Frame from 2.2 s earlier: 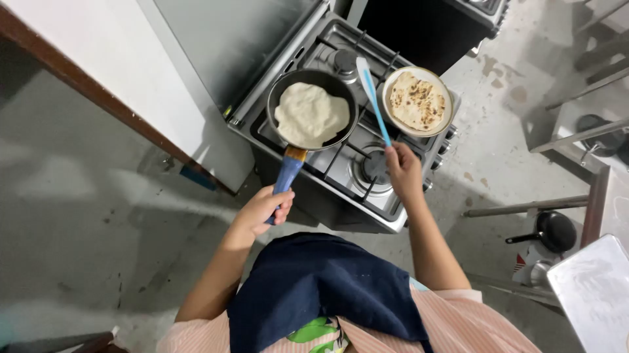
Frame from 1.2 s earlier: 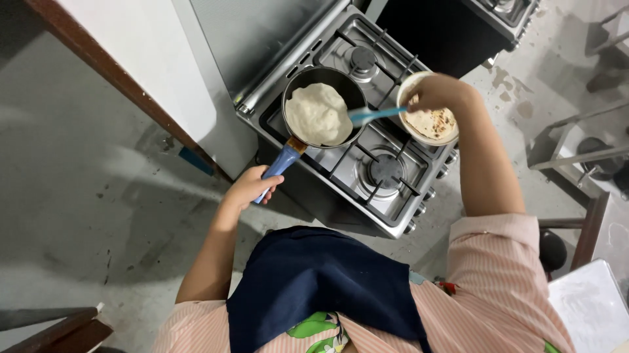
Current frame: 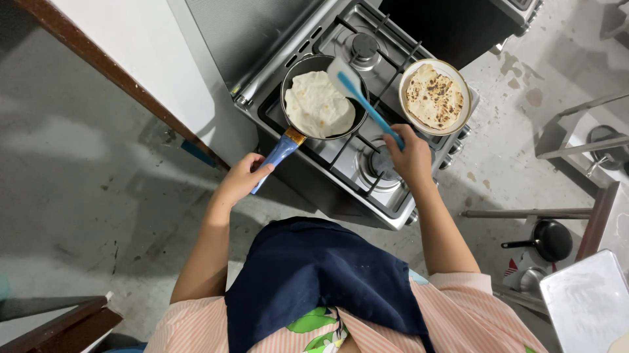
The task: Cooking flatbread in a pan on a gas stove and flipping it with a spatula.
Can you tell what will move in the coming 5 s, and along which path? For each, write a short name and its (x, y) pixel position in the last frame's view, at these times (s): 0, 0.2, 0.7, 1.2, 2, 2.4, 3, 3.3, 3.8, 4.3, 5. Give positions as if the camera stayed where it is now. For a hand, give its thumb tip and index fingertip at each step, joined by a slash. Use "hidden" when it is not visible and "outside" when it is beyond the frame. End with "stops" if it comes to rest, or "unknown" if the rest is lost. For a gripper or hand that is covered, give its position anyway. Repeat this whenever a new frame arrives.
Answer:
blue silicone spatula: (366, 104) (379, 105) (358, 127) (337, 127) (295, 109) (248, 113) (212, 128) (206, 137) (240, 123) (257, 109) (263, 106)
black frying pan with blue handle: (324, 98) (325, 97) (323, 96) (319, 96) (313, 99) (313, 99) (325, 101) (343, 88) (331, 83) (329, 75) (337, 73)
pale flatbread: (318, 104) (318, 104) (317, 100) (314, 98) (314, 105) (314, 105) (322, 105) (342, 94) (329, 89) (330, 76) (331, 78)
left hand: (272, 165)/(267, 162) (269, 167)/(265, 164) (271, 171)/(267, 170) (264, 172)/(262, 172) (260, 159)/(265, 158) (245, 151)/(253, 155) (214, 170)/(226, 175) (207, 177)/(219, 181) (239, 163)/(248, 168) (250, 153)/(259, 159) (256, 146)/(265, 157)
right hand: (383, 138)/(392, 129) (395, 139)/(404, 133) (375, 145)/(375, 138) (352, 146)/(353, 140) (312, 166)/(310, 156) (283, 177)/(283, 172) (308, 170)/(310, 177) (331, 168)/(337, 176) (343, 161)/(349, 179) (346, 160)/(353, 170) (348, 161)/(353, 165)

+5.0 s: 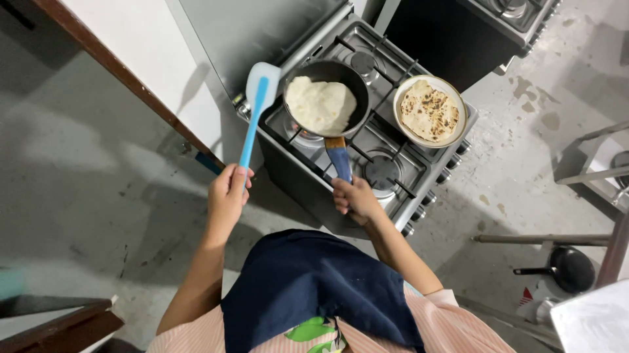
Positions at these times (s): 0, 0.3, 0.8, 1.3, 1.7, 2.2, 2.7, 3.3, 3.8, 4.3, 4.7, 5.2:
blue silicone spatula: (252, 129) (253, 133) (264, 134) (324, 142) (346, 103) (336, 123) (345, 124) (345, 112) (329, 113) (336, 119) (361, 94) (373, 128)
black frying pan with blue handle: (326, 100) (320, 109) (315, 108) stops
pale flatbread: (320, 105) (316, 114) (314, 111) (308, 111) (308, 111) (314, 115) (311, 113) (316, 117) (316, 113) (321, 118) (321, 116) (312, 118)
left hand: (243, 168)/(252, 178) (243, 173)/(251, 181) (252, 171)/(258, 181) (309, 176)/(311, 182) (326, 194)/(318, 195) (318, 200)/(310, 202) (314, 203)/(307, 205) (307, 204)/(301, 206) (307, 205)/(302, 207) (305, 208)/(300, 210) (303, 207)/(299, 208) (295, 207)/(291, 211)
right hand: (336, 185)/(341, 189) (330, 190)/(337, 193) (317, 189)/(320, 192) (327, 173)/(327, 170) (357, 140)/(357, 138) (352, 139)/(348, 131) (365, 137)/(357, 133) (360, 125)/(356, 121) (345, 126)/(340, 120) (357, 124)/(349, 123) (380, 104)/(379, 104) (398, 130)/(392, 125)

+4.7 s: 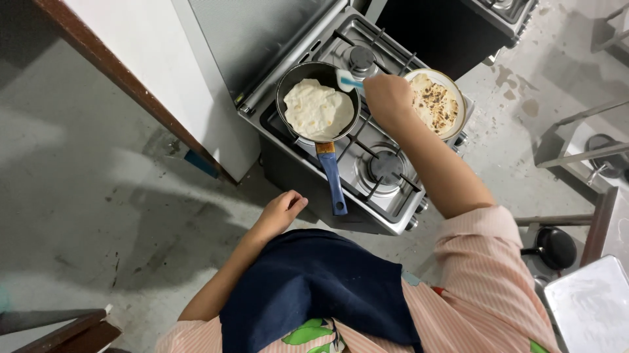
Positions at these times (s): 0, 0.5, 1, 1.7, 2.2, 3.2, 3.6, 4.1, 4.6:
blue silicone spatula: (357, 84) (369, 118) (350, 116) (359, 111) (339, 123) (330, 101) (325, 100) (321, 106) (320, 117)
pale flatbread: (317, 109) (308, 111) (304, 99) (310, 105) (312, 107) (312, 108) (309, 108) (306, 110) (302, 114)
left hand: (305, 200)/(301, 202) (297, 201)/(293, 205) (292, 198)/(287, 201) (292, 198)/(287, 202) (294, 198)/(288, 203) (290, 199)/(286, 202) (285, 198)/(282, 200) (280, 200)/(277, 202) (277, 202)/(274, 204)
right hand: (376, 93)/(375, 94) (394, 119)/(388, 114) (360, 125)/(357, 119) (378, 131)/(376, 116) (358, 133)/(353, 132) (345, 109)/(342, 107) (344, 112)/(340, 108) (340, 120)/(336, 114) (337, 129)/(337, 126)

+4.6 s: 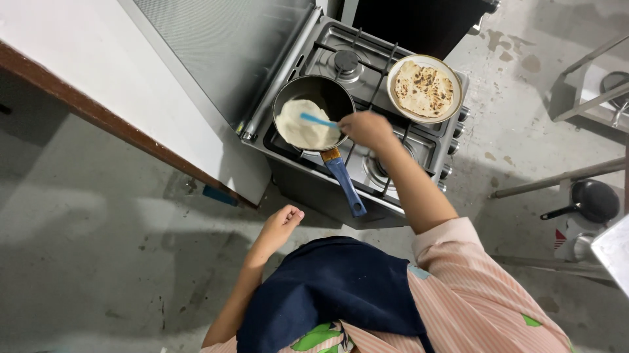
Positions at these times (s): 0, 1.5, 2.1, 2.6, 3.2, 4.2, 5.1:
blue silicone spatula: (324, 123) (341, 130) (348, 120) (324, 125) (331, 120) (322, 109) (304, 120)
pale flatbread: (307, 125) (318, 119) (318, 117) (314, 113) (322, 112) (311, 110) (298, 119)
left hand: (302, 213)/(300, 216) (300, 214)/(299, 216) (300, 216)/(299, 218) (303, 211)/(301, 214) (318, 208)/(315, 212) (337, 199)/(336, 203) (318, 198)/(318, 204)
right hand: (343, 130)/(342, 127) (354, 146)/(354, 143) (363, 131)/(360, 133) (342, 139)/(340, 136) (352, 121)/(347, 120) (338, 112)/(334, 111) (321, 120)/(321, 121)

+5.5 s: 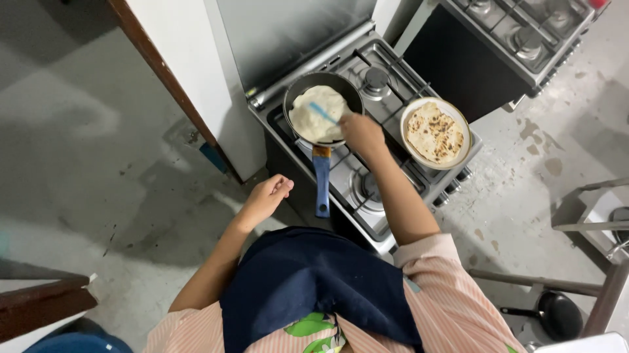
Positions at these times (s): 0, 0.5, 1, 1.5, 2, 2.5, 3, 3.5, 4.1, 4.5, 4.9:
blue silicone spatula: (327, 117) (330, 126) (347, 126) (349, 116) (334, 129) (359, 120) (349, 114) (359, 124) (390, 123) (374, 129) (388, 135)
pale flatbread: (319, 114) (323, 116) (335, 120) (336, 116) (330, 114) (335, 112) (338, 107) (335, 112) (336, 113) (333, 106) (350, 97)
left hand: (290, 183)/(288, 188) (282, 171)/(280, 178) (277, 170)/(275, 176) (275, 170)/(274, 175) (272, 169)/(271, 175) (270, 164)/(270, 172) (281, 163)/(279, 170) (282, 162)/(280, 170) (279, 167)/(277, 175) stops
right hand: (342, 126)/(340, 124) (349, 143)/(350, 137) (364, 139)/(364, 135) (362, 134)/(363, 130) (352, 146)/(352, 140) (373, 133)/(375, 132) (364, 132)/(364, 129) (381, 138)/(377, 133) (411, 123)/(409, 124) (384, 139)/(389, 138) (393, 145)/(397, 146)

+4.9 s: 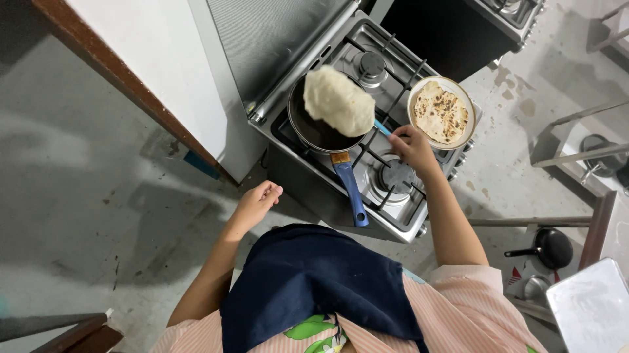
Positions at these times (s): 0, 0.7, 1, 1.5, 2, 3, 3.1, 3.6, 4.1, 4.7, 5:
blue silicone spatula: (382, 129) (347, 137) (340, 130) (354, 123) (357, 117) (337, 124) (335, 122) (336, 119) (339, 137) (325, 122) (341, 111)
pale flatbread: (339, 101) (326, 117) (323, 112) (325, 114) (320, 114) (325, 112) (322, 105) (328, 104) (321, 113) stops
right hand: (389, 139)/(392, 139) (370, 152)/(366, 140) (362, 149)/(358, 140) (372, 138)/(370, 136) (372, 128)/(370, 128) (354, 136)/(352, 133) (351, 138)/(348, 134) (352, 135)/(350, 131) (357, 151)/(354, 147) (345, 140)/(339, 131) (359, 131)/(355, 126)

